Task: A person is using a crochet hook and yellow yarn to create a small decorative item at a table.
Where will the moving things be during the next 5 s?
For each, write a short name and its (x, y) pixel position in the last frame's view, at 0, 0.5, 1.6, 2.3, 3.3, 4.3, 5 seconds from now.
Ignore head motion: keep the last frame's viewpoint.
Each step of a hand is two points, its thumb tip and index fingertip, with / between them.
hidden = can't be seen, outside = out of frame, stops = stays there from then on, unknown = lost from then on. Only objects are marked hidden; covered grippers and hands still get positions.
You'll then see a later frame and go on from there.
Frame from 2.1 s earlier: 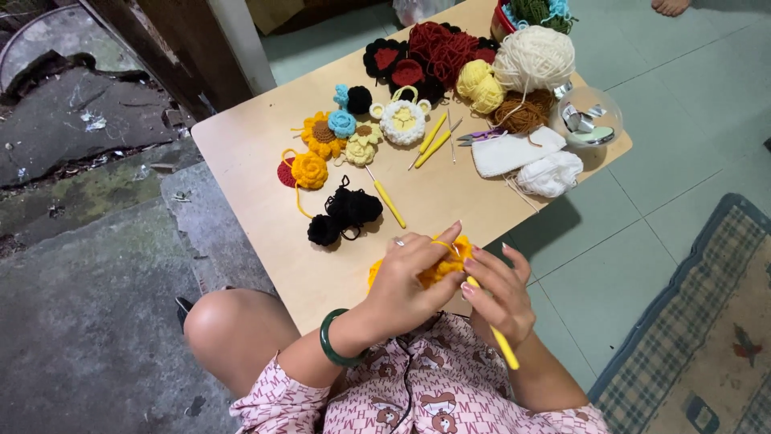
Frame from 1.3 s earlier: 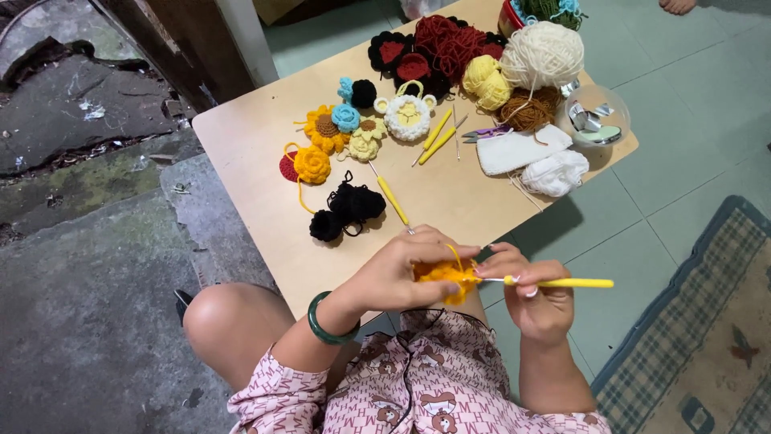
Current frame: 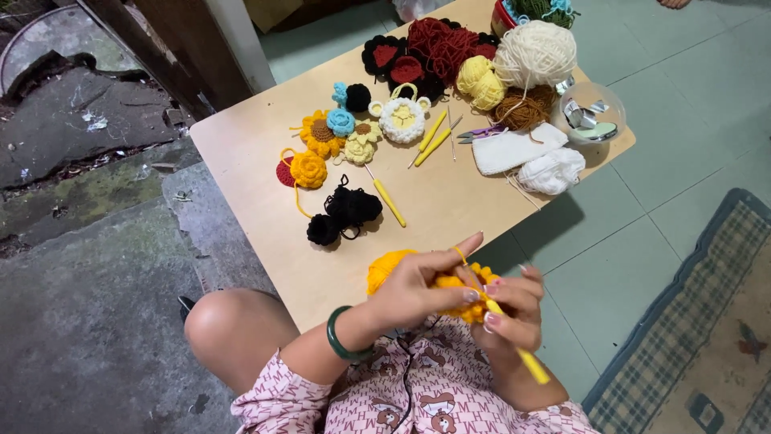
yellow-handled crochet hook: (507, 328) (504, 335) (528, 281) (538, 307) (526, 276) (492, 317) (481, 268)
orange-yellow bobbly crochet piece: (466, 293) (472, 294) (454, 289) (452, 299) (455, 302) (450, 249) (447, 231)
left hand: (474, 300)/(480, 241) (481, 306)/(483, 293) (463, 286)/(466, 270) (460, 293)/(467, 269) (472, 277)/(473, 278) (429, 232)/(437, 230) (431, 241)/(439, 248)
right hand: (472, 311)/(485, 325) (476, 306)/(489, 325) (520, 282)/(514, 285) (520, 312)/(513, 313) (522, 280)/(514, 277) (468, 301)/(467, 296) (465, 259)/(477, 252)

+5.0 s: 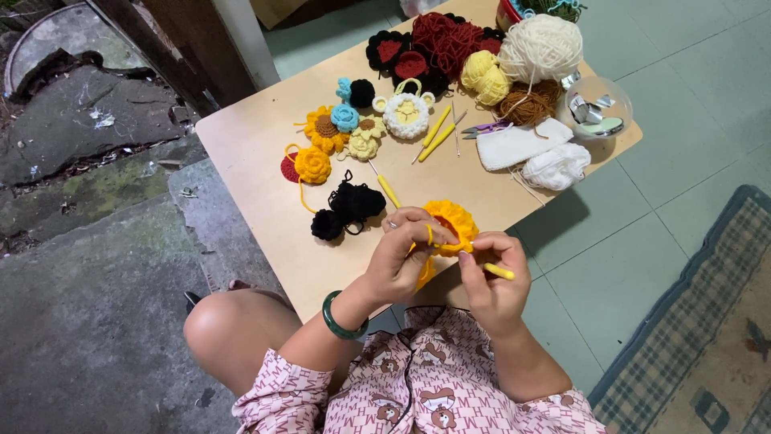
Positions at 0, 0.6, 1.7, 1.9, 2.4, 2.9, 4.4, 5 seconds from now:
yellow-handled crochet hook: (484, 265) (485, 268) (481, 286) (484, 289) (483, 285) (483, 285) (494, 309) (480, 317)
orange-yellow bobbly crochet piece: (449, 228) (443, 239) (444, 240) (449, 235) (449, 240) (449, 241) (444, 247) (453, 253)
right hand: (468, 256)/(480, 249) (461, 254)/(465, 245) (457, 267)/(463, 264) (464, 264)/(470, 261) (465, 261)/(474, 259) (466, 261)/(473, 260) (476, 303)/(475, 285) (462, 302)/(462, 291)

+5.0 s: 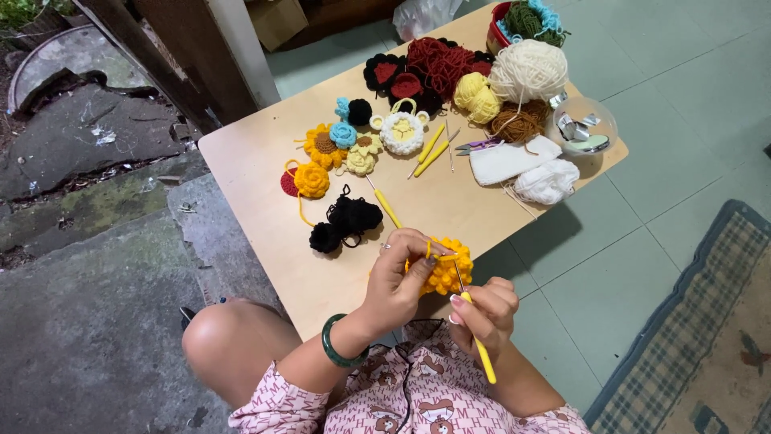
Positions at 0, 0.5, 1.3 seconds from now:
yellow-handled crochet hook: (475, 328) (493, 309) (500, 313)
right hand: (456, 313)/(456, 303) (481, 305)/(468, 294) (483, 303)/(471, 294)

